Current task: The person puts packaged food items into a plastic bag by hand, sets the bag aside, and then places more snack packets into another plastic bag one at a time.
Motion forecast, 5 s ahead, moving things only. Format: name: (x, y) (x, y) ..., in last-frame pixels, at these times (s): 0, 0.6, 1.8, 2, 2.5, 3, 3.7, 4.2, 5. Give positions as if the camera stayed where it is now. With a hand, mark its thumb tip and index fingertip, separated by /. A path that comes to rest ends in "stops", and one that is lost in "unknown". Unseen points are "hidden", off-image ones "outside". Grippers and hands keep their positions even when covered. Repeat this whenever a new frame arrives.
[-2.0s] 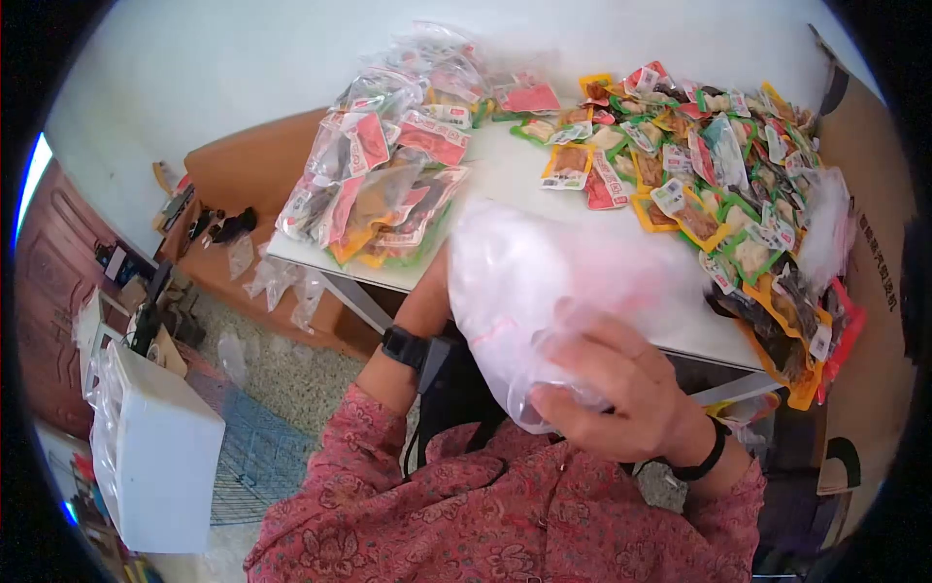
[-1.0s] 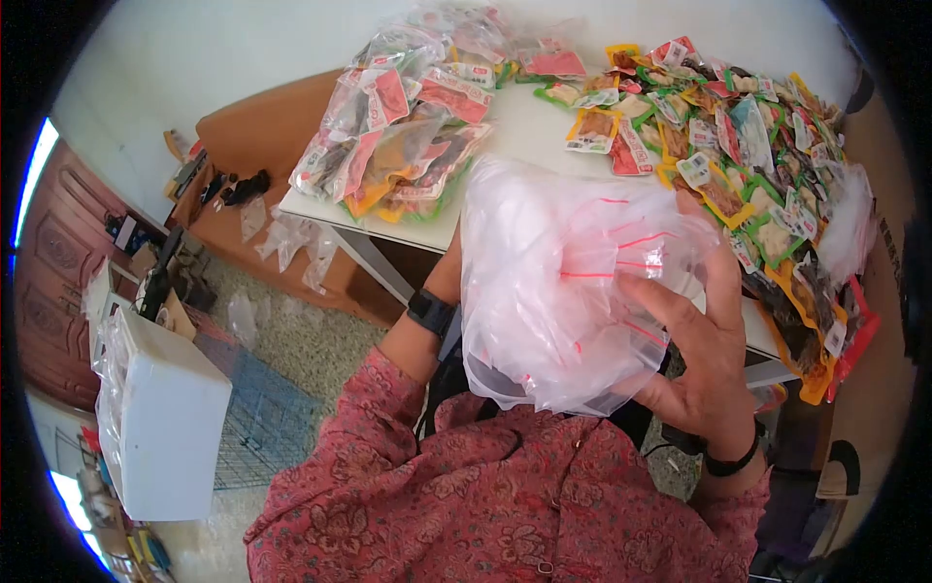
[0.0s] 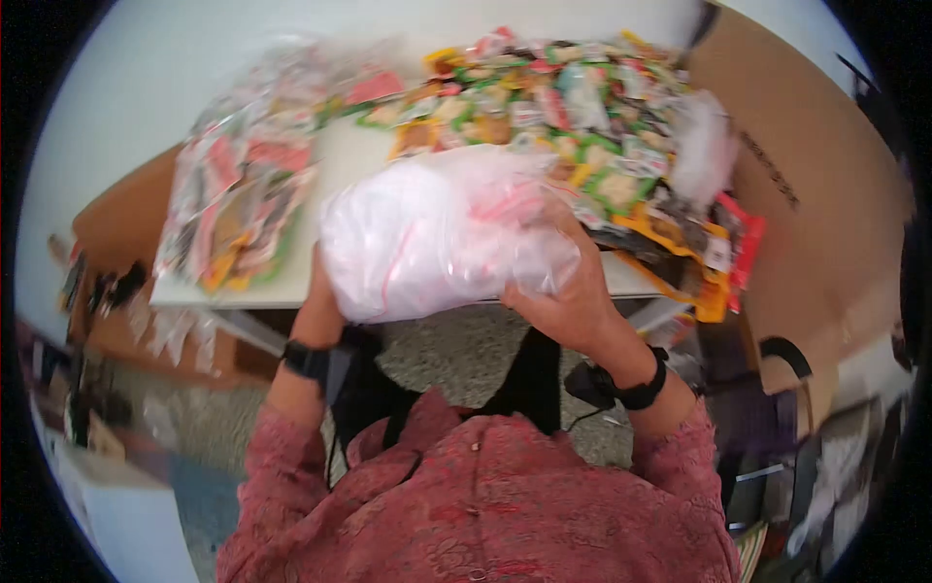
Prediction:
single clear zip bag: hidden hidden hidden hidden hidden (701, 123) (700, 64) (465, 107) (485, 158)
small bundle of clear plastic bags: (702, 149) (702, 149) (702, 149) (702, 149) (703, 130) (704, 169) (687, 156) stops
left hand: (363, 230)/(378, 206) (399, 192)/(411, 205) (427, 129)/(440, 141) (444, 132)/(458, 145) (455, 144)/(468, 161) (465, 152)/(470, 168) (466, 153)/(474, 169) (409, 112)/(450, 111) (409, 120)/(414, 128)

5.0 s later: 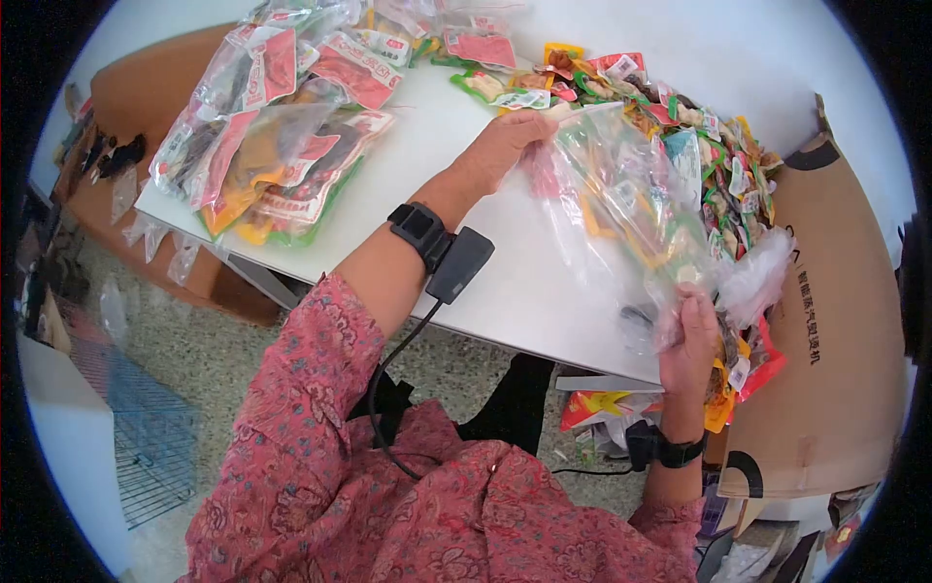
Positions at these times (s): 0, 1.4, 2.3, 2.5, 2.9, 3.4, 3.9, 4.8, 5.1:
single clear zip bag: (619, 219) (544, 323) (443, 240) (466, 177) (462, 247) (472, 247) (479, 256) (473, 234) (480, 252)
yellow-edged snack packet: (514, 134) (514, 134) (514, 134) (514, 134) (514, 134) (514, 134) (514, 134) (595, 144) (568, 184)
left hand: (549, 124)/(549, 136) (585, 256)/(584, 268) (591, 175)/(582, 153) (488, 244)/(474, 229) (512, 164)/(544, 158) (528, 169)/(525, 165) (539, 163)/(525, 179) (523, 155)/(501, 143) (556, 169)/(549, 150)
right hand: (694, 294)/(680, 286) (614, 270)/(620, 263) (570, 168)/(570, 170) (563, 161)/(557, 160) (527, 188)/(521, 195) (537, 178)/(535, 187) (555, 167)/(548, 174) (615, 144)/(616, 136) (603, 148)/(586, 139)

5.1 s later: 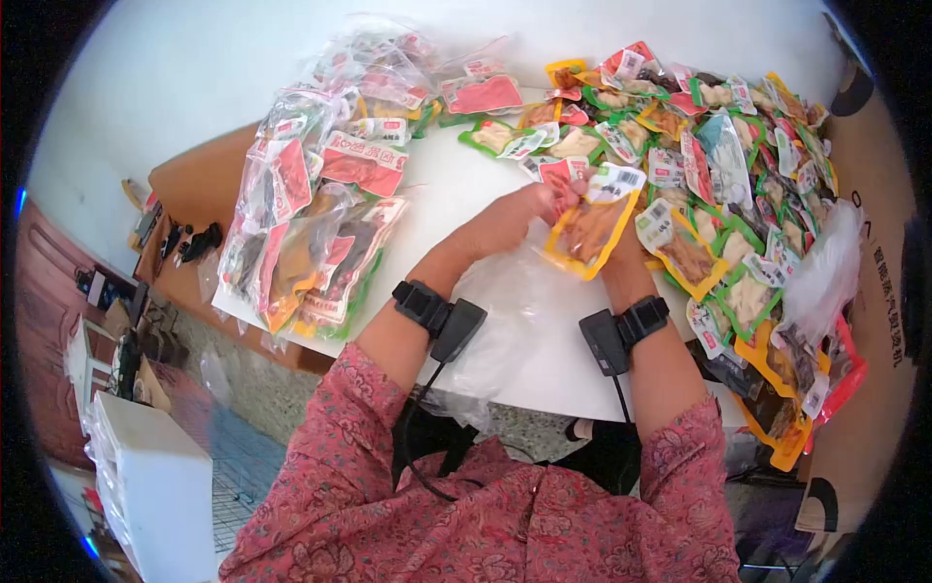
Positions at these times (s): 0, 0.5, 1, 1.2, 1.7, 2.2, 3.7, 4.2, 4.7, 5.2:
yellow-edged snack packet: (596, 220) (583, 228) (557, 214) (554, 214) (551, 215) (551, 215) (565, 171) stops
left hand: (556, 221)/(555, 196) (573, 223)/(574, 201) (549, 200)/(554, 192) (545, 195)/(550, 190) (539, 205)/(548, 192) (538, 207)/(550, 192) (553, 217)/(558, 216) (550, 219)/(560, 210) (552, 213)/(559, 210) (549, 199)/(559, 206)
right hand: (611, 175)/(591, 172) (598, 180)/(573, 175) (575, 177)/(563, 173) (574, 176)/(560, 176) (575, 177)/(563, 182) (576, 177)/(566, 185) (582, 174)/(571, 172) stops

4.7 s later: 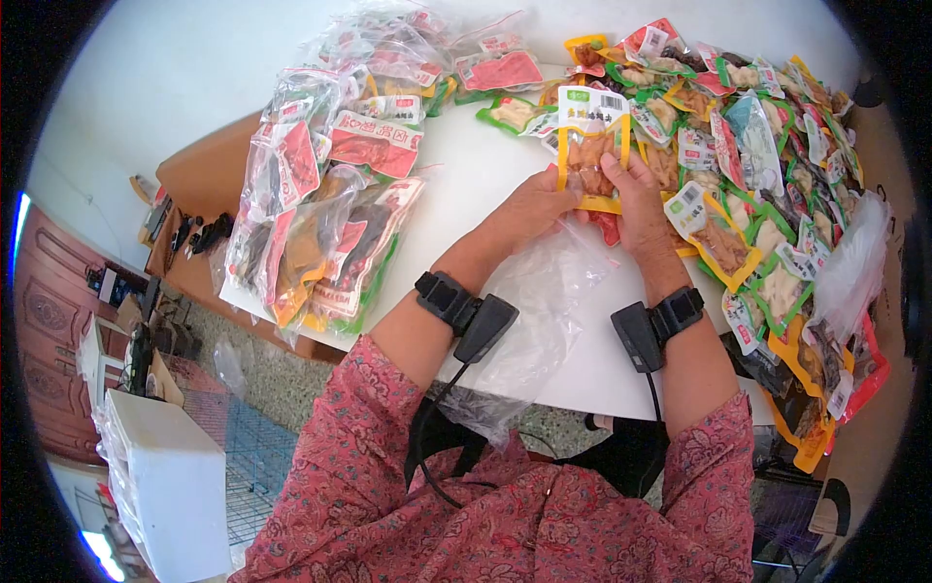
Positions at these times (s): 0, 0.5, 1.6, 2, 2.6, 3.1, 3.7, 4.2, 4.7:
single clear zip bag: (536, 321) (536, 321) (538, 323) (528, 316) (524, 321) stops
yellow-edged snack packet: (593, 149) (594, 150) (562, 156) (571, 153) (576, 158) (589, 174) (592, 178) stops
left hand: (582, 195)/(589, 192) (579, 179)/(588, 187) (585, 175)/(581, 168) (571, 171)/(578, 172) (581, 200)/(589, 181) (580, 218)/(588, 204) (581, 226)/(590, 195) (582, 229)/(586, 191) (586, 203)/(585, 187)
right hand: (608, 157)/(597, 151) (609, 156)/(594, 151) (595, 160)/(575, 153) (602, 157)/(595, 163) (605, 158)/(600, 171) (598, 160)/(589, 152) (600, 164)/(590, 150) (608, 159)/(600, 143) (611, 165)/(602, 147)

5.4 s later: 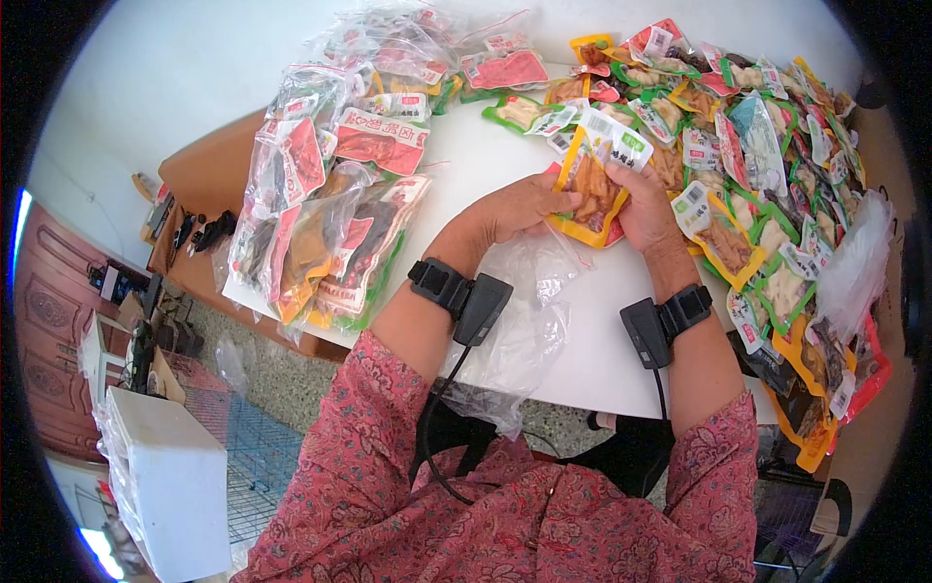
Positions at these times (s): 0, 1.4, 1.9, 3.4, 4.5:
single clear zip bag: (524, 321) (526, 321) (526, 322) (526, 323) (501, 292)
left hand: (586, 194)/(591, 189) (582, 191)/(589, 187) (570, 200)/(589, 185) (570, 205)/(588, 197) (535, 176)/(538, 166)
right hand: (615, 162)/(603, 145) (619, 171)/(603, 143) (618, 172)/(600, 145) (617, 172)/(600, 146) (626, 162)/(629, 143)

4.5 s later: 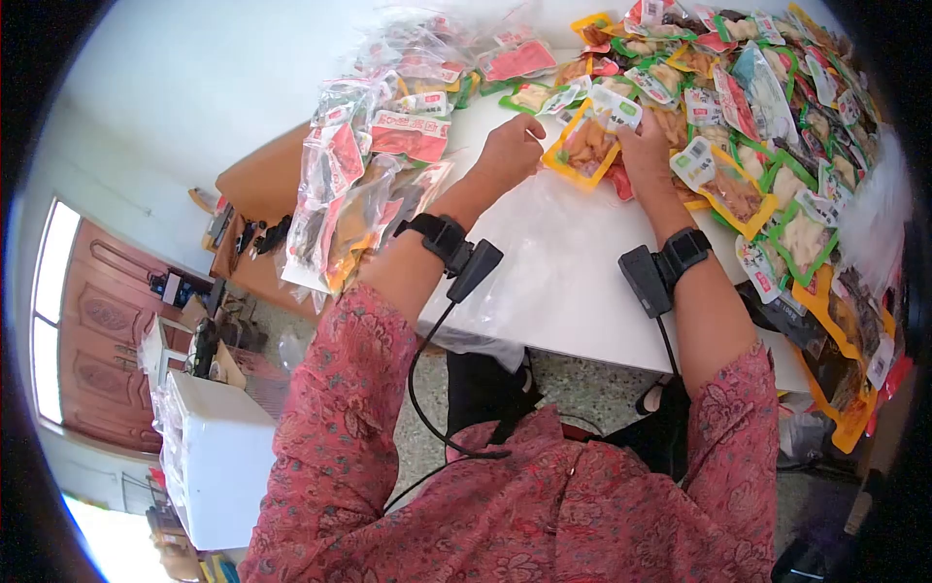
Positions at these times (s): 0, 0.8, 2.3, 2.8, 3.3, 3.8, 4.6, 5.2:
single clear zip bag: (517, 255) (521, 246) (516, 266) (522, 258) (522, 269) (541, 251) (563, 242) (580, 249)
yellow-edged snack packet: (591, 138) (578, 146) (560, 163) (548, 186) (532, 238) (537, 215) (552, 226) (564, 239)
left hand: (536, 148)/(540, 140) (554, 150)/(548, 146) (528, 164)/(522, 162) (554, 148)/(547, 146) (562, 145)/(549, 143) (546, 145)/(538, 145) (548, 135)/(549, 142) (537, 129)/(548, 134)
right hand: (622, 126)/(625, 108) (608, 134)/(603, 111) (594, 141)/(579, 116) (583, 150)/(572, 134) (565, 166)/(562, 178) (608, 124)/(613, 124) (605, 146)/(609, 142) (621, 142)/(620, 126)

